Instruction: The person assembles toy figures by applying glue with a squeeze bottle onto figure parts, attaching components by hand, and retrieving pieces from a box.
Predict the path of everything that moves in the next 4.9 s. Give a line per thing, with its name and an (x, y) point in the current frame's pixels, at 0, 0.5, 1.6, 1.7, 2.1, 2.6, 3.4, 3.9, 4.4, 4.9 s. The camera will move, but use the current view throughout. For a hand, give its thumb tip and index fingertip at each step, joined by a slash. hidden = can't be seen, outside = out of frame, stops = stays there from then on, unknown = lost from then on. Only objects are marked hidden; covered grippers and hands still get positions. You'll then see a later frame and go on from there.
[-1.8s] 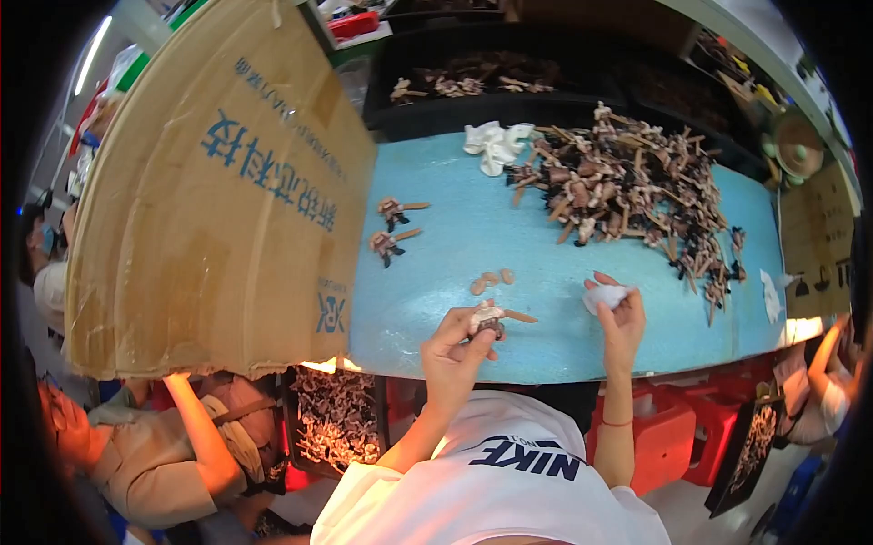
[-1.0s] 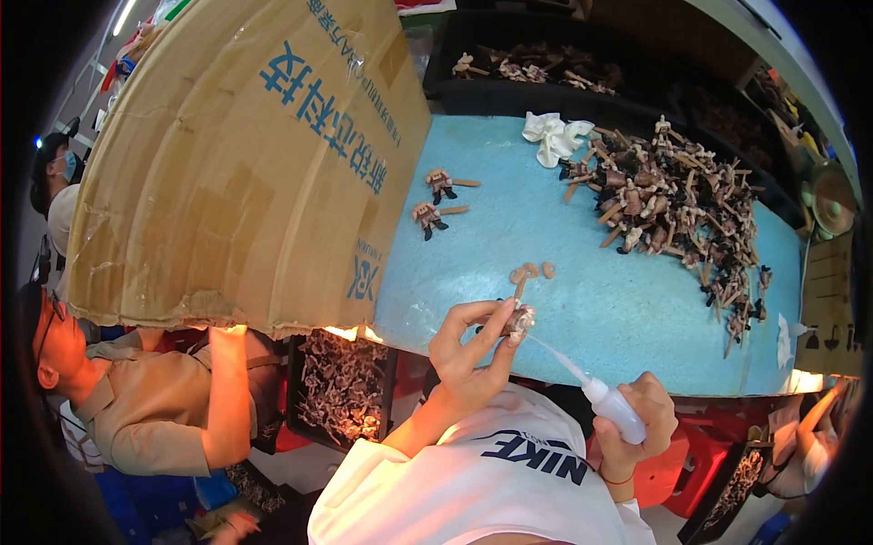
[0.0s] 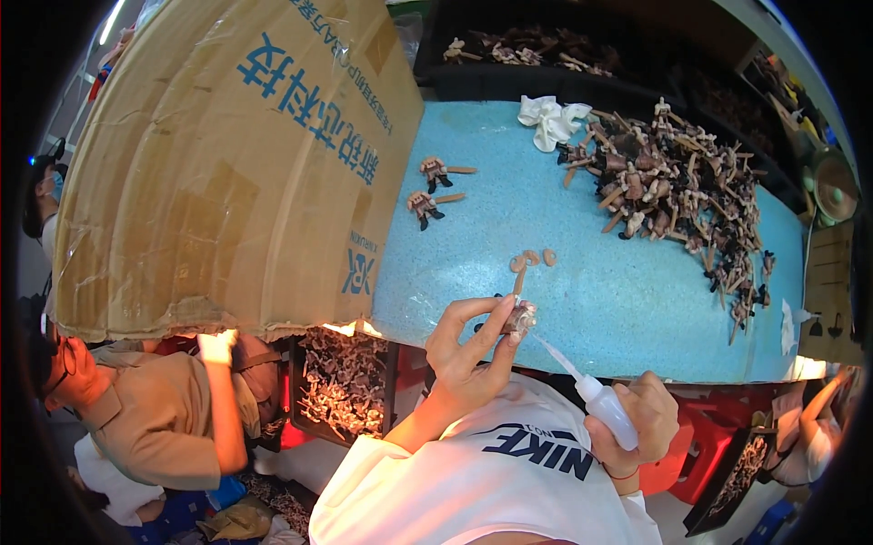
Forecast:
white glue squeeze bottle: (606, 409) (609, 408) (609, 413) (606, 413) (612, 413) (613, 416) (596, 422) (604, 413) (611, 413) (664, 323)
right hand: (569, 421)/(616, 390) (569, 422)/(615, 390) (572, 429)/(615, 399) (571, 428)/(613, 398) (573, 421)/(620, 400) (573, 423)/(619, 401) (559, 441)/(601, 407) (569, 431)/(612, 399) (574, 430)/(617, 399) (649, 333)/(663, 308)

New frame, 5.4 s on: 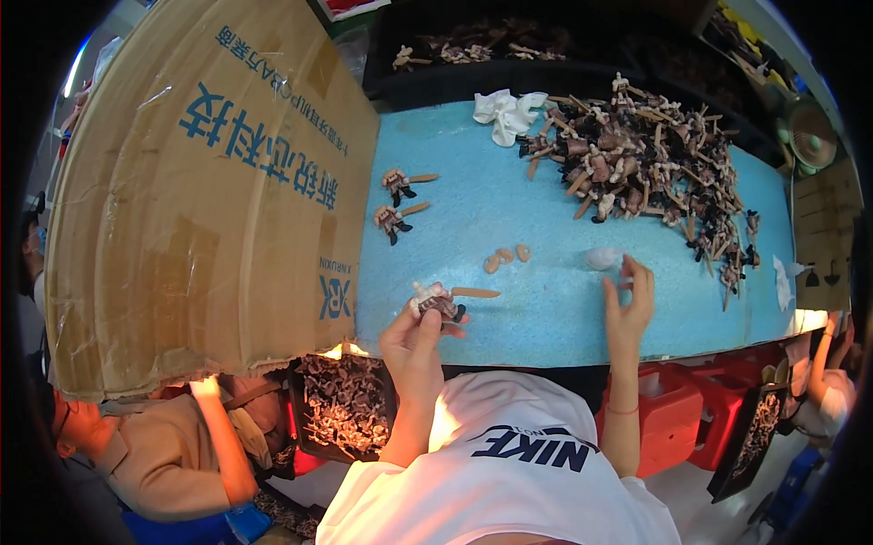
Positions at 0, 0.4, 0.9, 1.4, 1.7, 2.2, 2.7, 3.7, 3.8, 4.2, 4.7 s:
brown toy figure with sword: (436, 304) (454, 308) (488, 310) (498, 319) (498, 320) (500, 315) (511, 328) (522, 326) (530, 330) (537, 340) (538, 350)
small tan toy hat piece: (522, 252) (523, 279) (523, 328) (511, 331) (511, 330) (512, 331) (521, 348) (500, 331) (508, 332) (519, 342) (520, 352)
left hand: (430, 314)/(437, 293) (458, 321)/(456, 298) (475, 323)/(475, 296) (482, 333)/(486, 306) (482, 331)/(487, 307) (488, 345)/(491, 300) (506, 354)/(508, 310) (491, 332)/(532, 307) (492, 331)/(542, 314) (493, 340)/(549, 324) (503, 337)/(559, 328)
right hand: (613, 280)/(623, 263) (521, 266)/(524, 250) (535, 330)/(522, 308) (524, 331)/(521, 315) (520, 331)/(521, 318) (515, 332)/(520, 307) (534, 343)/(538, 322) (572, 342)/(583, 308) (560, 352)/(580, 311) (546, 363)/(557, 332) (546, 371)/(557, 341)

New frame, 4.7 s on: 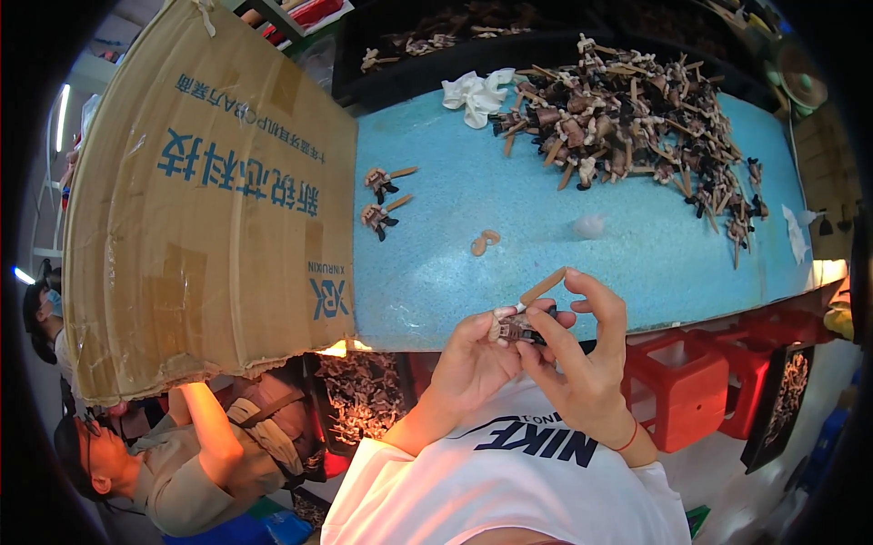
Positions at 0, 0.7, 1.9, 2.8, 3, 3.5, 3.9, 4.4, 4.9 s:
brown toy figure with sword: (520, 327) (522, 336) (552, 340) (547, 342) (545, 340) (552, 336) (557, 339) (548, 350) (550, 354)
small tan toy hat piece: (496, 330) (515, 355) (556, 363) (518, 342) (518, 336) (525, 326) (531, 332) (524, 349) (523, 353)
left hand: (480, 317)/(542, 302) (531, 365)/(530, 300) (545, 364)/(550, 309) (513, 344)/(566, 318) (497, 329)/(571, 326) (506, 308)/(562, 318) (508, 322)/(568, 319) (536, 355)/(580, 337) (530, 363)/(573, 344)
right hand: (533, 349)/(536, 316) (557, 362)/(577, 292) (563, 358)/(564, 318) (575, 375)/(624, 279) (558, 377)/(582, 307) (560, 362)/(572, 318) (574, 353)/(578, 319) (576, 358)/(574, 329) (574, 361)/(566, 335)

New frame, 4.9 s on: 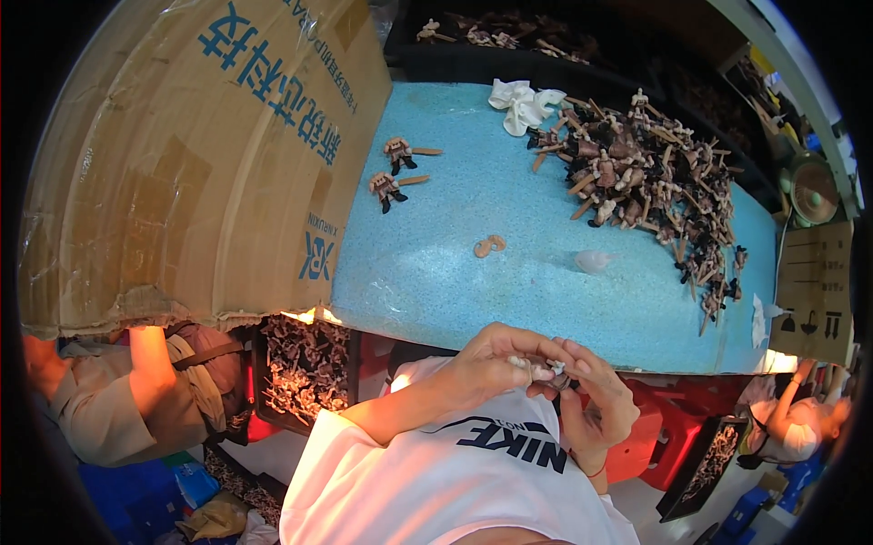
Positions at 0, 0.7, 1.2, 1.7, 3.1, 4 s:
brown toy figure with sword: (548, 373) (528, 364) (526, 349) (538, 328) (545, 318) (571, 366)
small tan toy hat piece: (522, 367) (505, 353) (499, 328) (509, 320) hidden hidden
left hand: (532, 378)/(571, 369) (511, 369)/(554, 368) (480, 330)/(539, 350) (496, 313)/(551, 309) (498, 297)/(538, 293) (570, 384)/(599, 359)
right hand: (562, 384)/(573, 359) (569, 388)/(611, 351) (564, 376)/(583, 346) (566, 373)/(582, 344) (552, 362)/(570, 336) (564, 372)/(575, 352)

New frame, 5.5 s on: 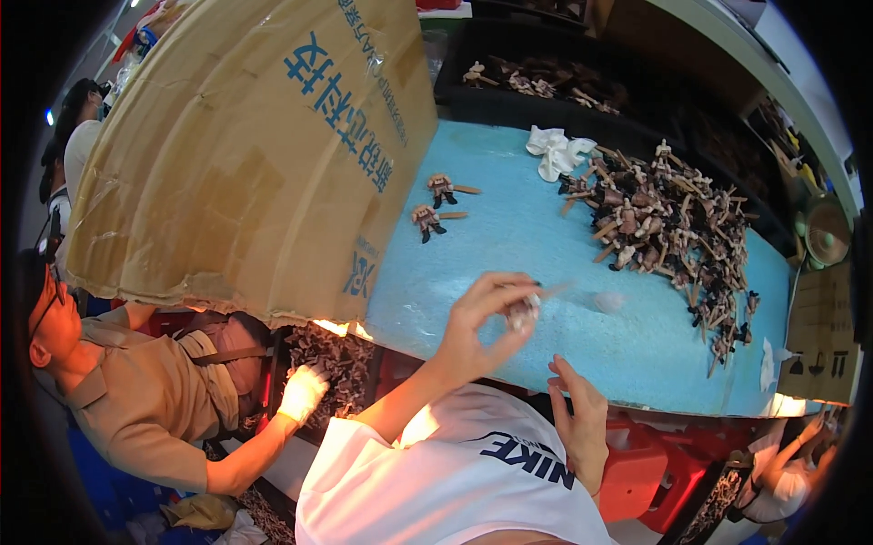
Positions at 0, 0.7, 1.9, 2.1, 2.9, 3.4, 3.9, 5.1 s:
brown toy figure with sword: (522, 309) (446, 203) (436, 203) stops
left hand: (520, 327)/(536, 299) (453, 225)/(449, 201) (511, 294)/(517, 286) (487, 321)/(491, 314) (320, 354)/(323, 348) (323, 254)/(321, 244) (329, 218)/(323, 212) (356, 234)/(359, 222)
right hand: (554, 392)/(560, 362) (541, 402)/(543, 372) (587, 371)/(588, 361) (591, 363)/(589, 355) (540, 353)/(537, 346) (540, 347)/(538, 341) (540, 346)/(537, 340) (530, 347)/(527, 340)

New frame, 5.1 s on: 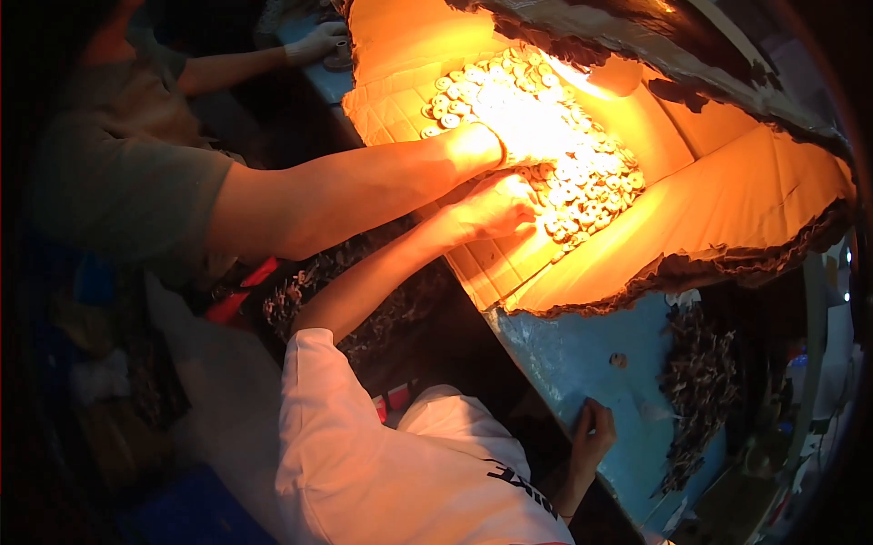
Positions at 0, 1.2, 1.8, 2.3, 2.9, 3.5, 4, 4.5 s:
small tan toy hat piece: hidden hidden hidden hidden (489, 173) (605, 393) (613, 390) (622, 386)
brown toy figure with sword: hidden hidden hidden hidden hidden hidden (681, 456) (658, 464)
left hand: (528, 221)/(540, 215) (560, 148)/(559, 144) (571, 167)/(565, 163) (555, 187)/(545, 182) (508, 175)/(509, 162) (595, 397)/(603, 390) (598, 381)/(607, 380) (601, 410)/(615, 411)
right hand: (590, 411)/(590, 404) (592, 409)/(592, 404) (590, 410)/(590, 404) (591, 411)/(592, 404) (589, 411)/(590, 406) (598, 440)/(604, 436) (658, 475)/(662, 473) (640, 461)/(654, 458)

